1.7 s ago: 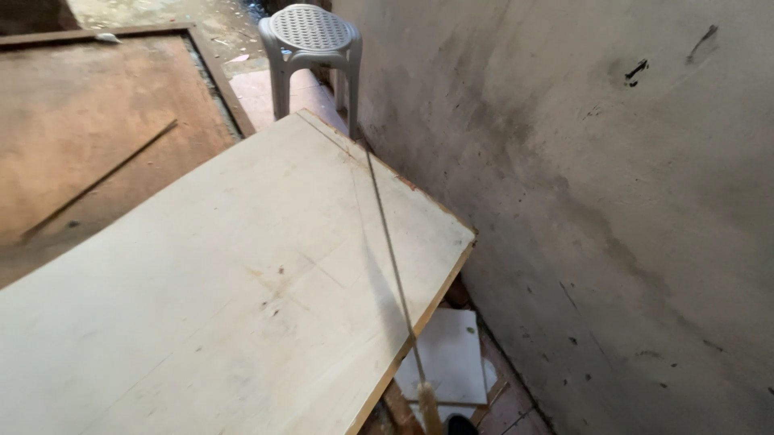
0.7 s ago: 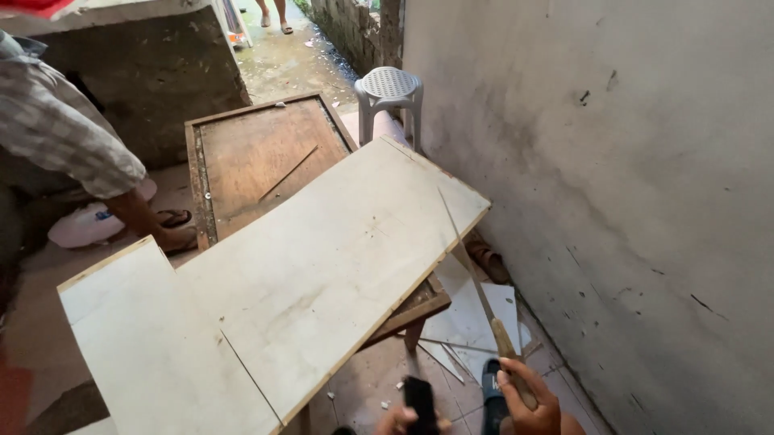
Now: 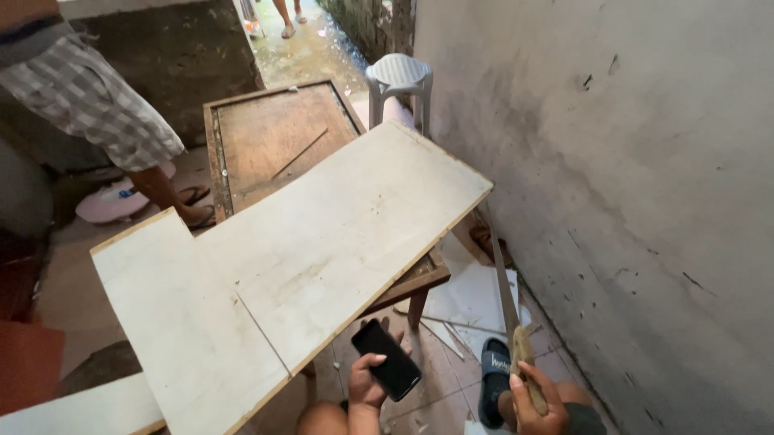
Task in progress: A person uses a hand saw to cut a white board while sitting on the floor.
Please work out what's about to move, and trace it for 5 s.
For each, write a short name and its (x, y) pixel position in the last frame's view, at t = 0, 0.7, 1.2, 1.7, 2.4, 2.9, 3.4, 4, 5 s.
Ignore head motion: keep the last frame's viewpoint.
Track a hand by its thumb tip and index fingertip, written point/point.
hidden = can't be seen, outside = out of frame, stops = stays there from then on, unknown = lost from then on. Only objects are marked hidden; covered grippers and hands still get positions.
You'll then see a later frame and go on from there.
hand saw with wooden handle: (510, 317) (502, 315) (507, 321) (507, 329) (501, 334) (473, 268) (462, 249) (458, 263) (437, 276)
large white L-shaped board: (290, 254) (290, 254) (290, 254) (290, 254) (281, 257) (293, 239) (298, 237) (302, 242) (300, 249)
black smartphone: (386, 359) (384, 351) (369, 349) (371, 353) (379, 354) (385, 349) (375, 351) (374, 361) (324, 355)
left hand: (379, 361)/(382, 327) (378, 351)/(379, 319) (365, 350)/(360, 319) (359, 336)/(367, 326) (355, 321)/(369, 319) (357, 312)/(370, 318) (347, 313)/(370, 321) (351, 343)/(330, 348) (294, 370)/(279, 363)
right hand: (513, 386)/(519, 373) (506, 380)/(512, 366) (508, 386)/(513, 372) (511, 395)/(517, 379) (504, 404)/(510, 385) (475, 333)/(480, 320) (468, 304)/(469, 292) (466, 322)/(467, 309) (452, 338)/(452, 322)

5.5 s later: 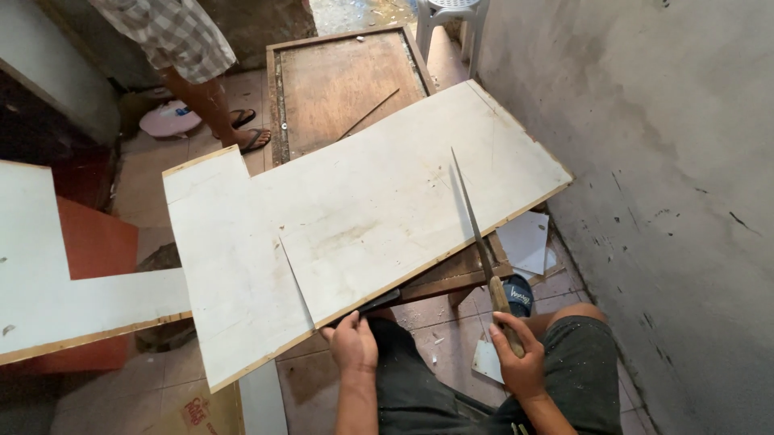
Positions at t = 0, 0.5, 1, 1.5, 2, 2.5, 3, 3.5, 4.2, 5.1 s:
hand saw with wooden handle: (487, 266) (488, 267) (489, 267) (486, 266) (484, 264) (508, 231) (508, 225) (505, 203) (499, 200) (504, 182)
large white L-shaped board: (347, 211) (347, 211) (348, 213) (347, 213) (346, 210) (338, 220) (347, 201) (342, 207) (339, 210) (341, 197)
left hand: (356, 319)/(332, 321) (353, 309)/(336, 314) (341, 314)/(345, 312) (357, 315)/(341, 317) (343, 310)/(346, 313) (334, 321)/(338, 326) (432, 190)/(425, 181) (403, 175)/(389, 162) (404, 167)/(388, 166) (419, 150)/(403, 140)
right hand: (493, 334)/(496, 317) (493, 334)/(495, 318) (495, 335)/(497, 318) (492, 335)/(494, 319) (492, 333)/(497, 313) (517, 296)/(531, 269) (510, 287)/(539, 261) (516, 256)/(526, 240) (502, 250)/(495, 255) (499, 230)/(510, 223)

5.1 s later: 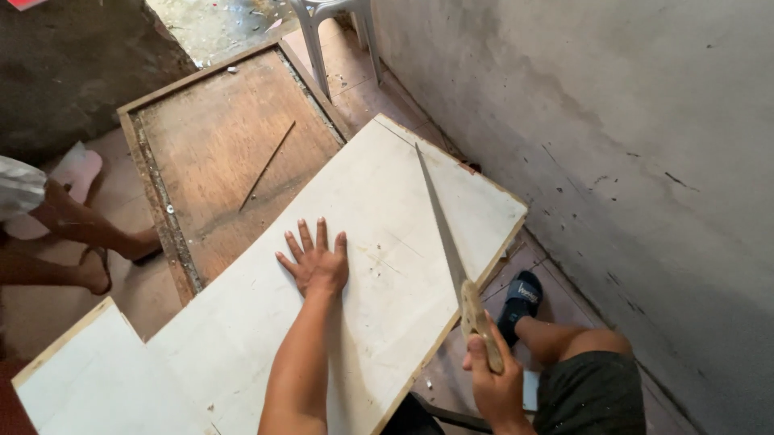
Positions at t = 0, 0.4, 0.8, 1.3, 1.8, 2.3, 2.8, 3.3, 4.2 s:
hand saw with wooden handle: (460, 268) (454, 270) (440, 243) (454, 256) (421, 157) (462, 248) (423, 159) (441, 210) (438, 189)
right hand: (475, 345)/(484, 320) (469, 342)/(479, 311) (451, 298)/(460, 273) (475, 315)/(483, 290) (433, 183)/(439, 172) (488, 309)/(492, 283) (438, 187)/(444, 177) (450, 248)/(460, 231) (451, 224)/(458, 209)

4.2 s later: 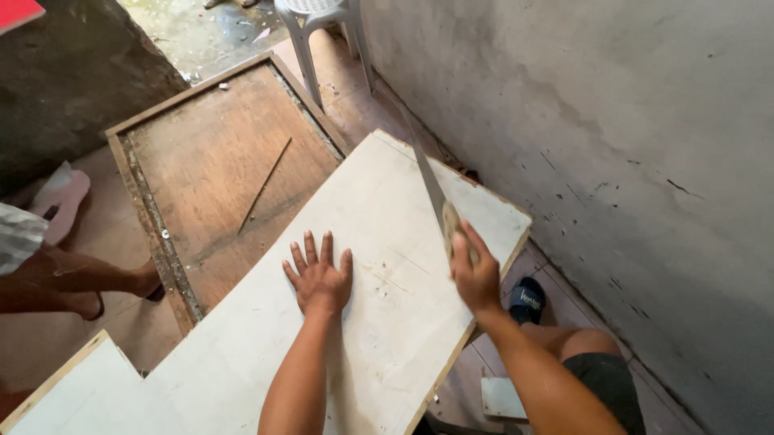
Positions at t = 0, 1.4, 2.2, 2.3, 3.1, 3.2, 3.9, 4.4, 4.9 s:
large white L-shaped board: (264, 362) (374, 269) (382, 267) (383, 266) (373, 273) (368, 267) (377, 269) stops
small board offcut strip: hidden hidden hidden hidden (375, 103) (360, 61) hidden hidden hidden
left hand: (349, 250)/(327, 236) (401, 134)/(380, 114) (399, 122)/(393, 103) (399, 121)/(395, 101) (386, 100)/(372, 86) (380, 62)/(360, 47) (403, 146)/(394, 133) stops
right hand: (455, 240)/(461, 223) (415, 153)/(419, 151) (417, 155)/(418, 151) (417, 154)/(417, 151) (410, 152)/(413, 149) stops

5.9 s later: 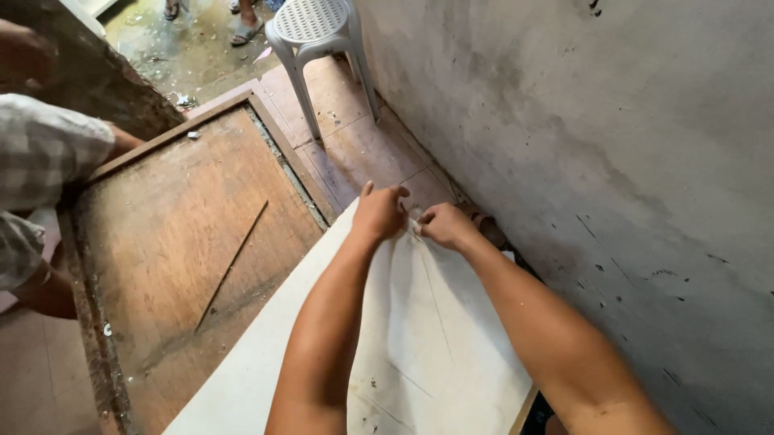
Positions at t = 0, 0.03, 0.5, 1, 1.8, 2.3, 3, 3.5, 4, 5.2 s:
hand saw with wooden handle: hidden hidden hidden (547, 373) outside (448, 410) outside (449, 384) (432, 343) (443, 382)
large white L-shaped board: (363, 387) (363, 385) (348, 394) outside outside outside outside outside outside outside
left hand: (399, 213)/(405, 199) (405, 214)/(411, 201) (391, 185)/(392, 125) (335, 356)/(306, 327) (353, 387)/(331, 352) (357, 393)/(335, 362) (361, 397)/(338, 365) (360, 395)/(338, 364) (356, 402)/(334, 370) (356, 396)/(328, 361)
right hand: (421, 232)/(422, 227) (421, 232)/(422, 226) (430, 220)/(437, 209) (568, 419)/(567, 378) outside outside outside outside (443, 397)/(449, 408) outside/(482, 402)

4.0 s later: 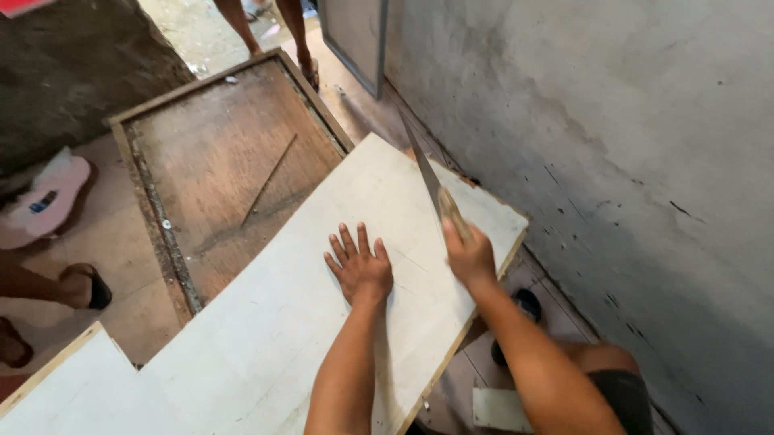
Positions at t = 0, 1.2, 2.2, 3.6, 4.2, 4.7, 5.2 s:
hand saw with wooden handle: (437, 191) (443, 212) (429, 170) (478, 294) (436, 168) (484, 302) (435, 169)
right hand: (443, 222)/(445, 241) (461, 250)/(469, 230) (435, 192)/(442, 179) (505, 373)/(510, 338) (446, 185)/(448, 170) (505, 388)/(513, 370) (441, 190)/(447, 175)

